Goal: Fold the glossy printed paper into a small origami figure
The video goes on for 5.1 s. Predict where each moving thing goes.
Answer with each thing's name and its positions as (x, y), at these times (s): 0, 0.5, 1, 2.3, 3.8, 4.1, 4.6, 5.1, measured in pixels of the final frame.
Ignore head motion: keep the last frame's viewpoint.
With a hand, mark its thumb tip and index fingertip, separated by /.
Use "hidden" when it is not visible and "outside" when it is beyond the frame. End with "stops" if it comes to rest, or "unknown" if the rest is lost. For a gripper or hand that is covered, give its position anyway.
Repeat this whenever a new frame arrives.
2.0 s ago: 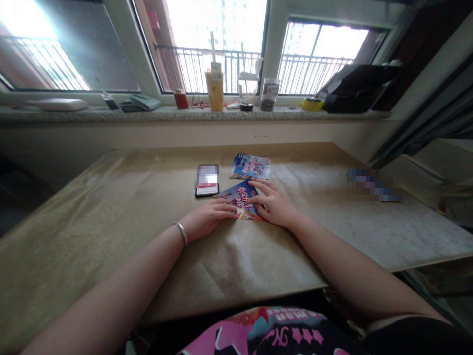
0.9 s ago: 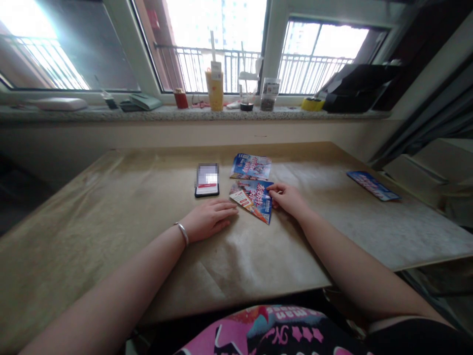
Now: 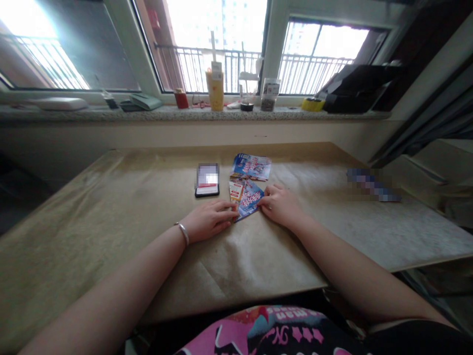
glossy printed paper sheet: (245, 198) (246, 199) (253, 205) (254, 202) stops
left hand: (229, 223)/(239, 216) (231, 225)/(239, 213) (232, 232)/(245, 216) (234, 230)/(244, 211) (233, 230)/(244, 218) (233, 224)/(243, 219) stops
right hand: (261, 205)/(259, 206) (257, 214)/(253, 217) (257, 211)/(253, 212) (259, 202)/(258, 203) (246, 208)/(251, 208) stops

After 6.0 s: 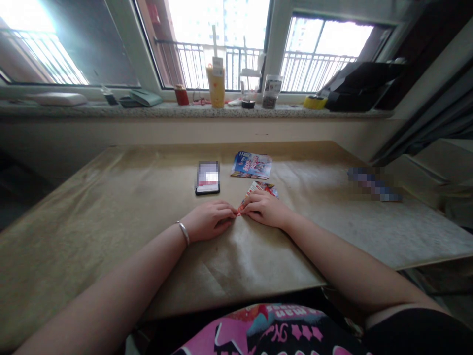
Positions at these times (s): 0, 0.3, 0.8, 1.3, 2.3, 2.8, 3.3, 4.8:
glossy printed paper sheet: (256, 194) (256, 194) (256, 194) (256, 195) (251, 194) (248, 192) stops

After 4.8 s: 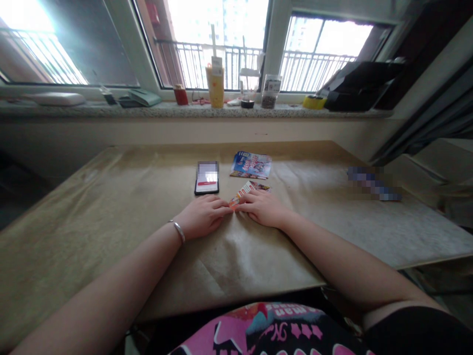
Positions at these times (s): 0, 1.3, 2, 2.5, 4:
left hand: (222, 216)/(235, 212) (215, 213)/(223, 213) (222, 216)/(231, 211) (222, 216)/(231, 210) (228, 217)/(238, 211)
right hand: (244, 211)/(235, 210) (244, 209)/(238, 210) (243, 212)/(238, 211) (242, 209)/(237, 211) (250, 209)/(246, 210)

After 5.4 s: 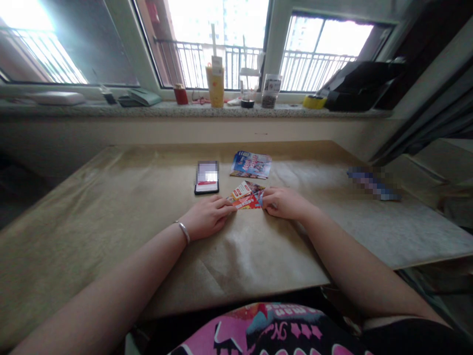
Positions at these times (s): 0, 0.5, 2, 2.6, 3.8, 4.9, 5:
left hand: (227, 217)/(239, 211) (232, 221)/(242, 210) (204, 213)/(213, 217) (218, 214)/(228, 211) (226, 224)/(236, 226) (231, 216)/(234, 215) (231, 214)/(231, 213)
right hand: (268, 207)/(264, 211) (253, 209)/(247, 210) (268, 209)/(265, 212) (256, 208)/(253, 199) (257, 200)/(246, 194) (255, 210)/(251, 198) (255, 212)/(250, 196)

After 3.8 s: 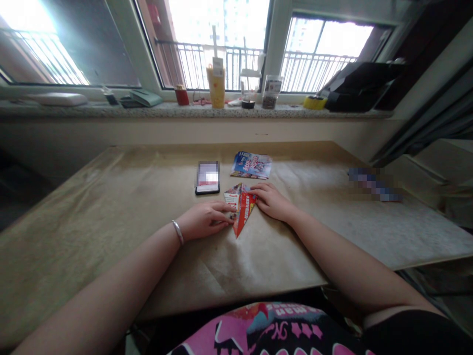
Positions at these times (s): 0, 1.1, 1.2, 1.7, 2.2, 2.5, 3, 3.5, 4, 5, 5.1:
left hand: (227, 224)/(236, 226) (231, 216)/(234, 215) (232, 214)/(232, 213) (232, 209)/(227, 202) (226, 202)/(228, 193) (222, 203)/(220, 211) (216, 215)/(221, 205) (214, 216)/(219, 211) (217, 208)/(217, 208) (213, 201)/(219, 200) (212, 202)/(218, 200)
right hand: (257, 200)/(247, 194) (256, 211)/(252, 198) (255, 212)/(251, 196) (255, 217)/(250, 196) (255, 215)/(249, 196) (255, 215)/(250, 196) (257, 212)/(253, 201) (260, 203)/(258, 200) (270, 195)/(261, 196) (266, 197)/(257, 198) (266, 197)/(257, 199)

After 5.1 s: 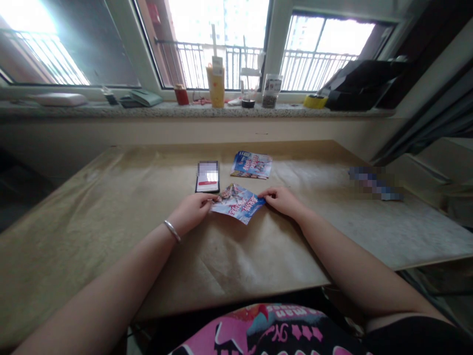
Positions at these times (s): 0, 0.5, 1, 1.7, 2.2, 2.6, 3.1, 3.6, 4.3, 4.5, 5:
left hand: (212, 202)/(218, 200) (217, 206)/(218, 199) (224, 212)/(227, 204) (230, 221)/(241, 221) (234, 222)/(244, 219) (244, 221)/(250, 213) (243, 219)/(250, 211) (243, 221)/(249, 212) (246, 221)/(252, 212) stops
right hand: (266, 197)/(257, 199) (263, 197)/(256, 198) (267, 202)/(255, 197) (258, 208)/(256, 204) (257, 203)/(256, 203) (259, 203)/(256, 201) (257, 198)/(256, 196) (257, 194)/(254, 194) (260, 191)/(257, 191) (259, 195)/(256, 192) (255, 198)/(256, 194)

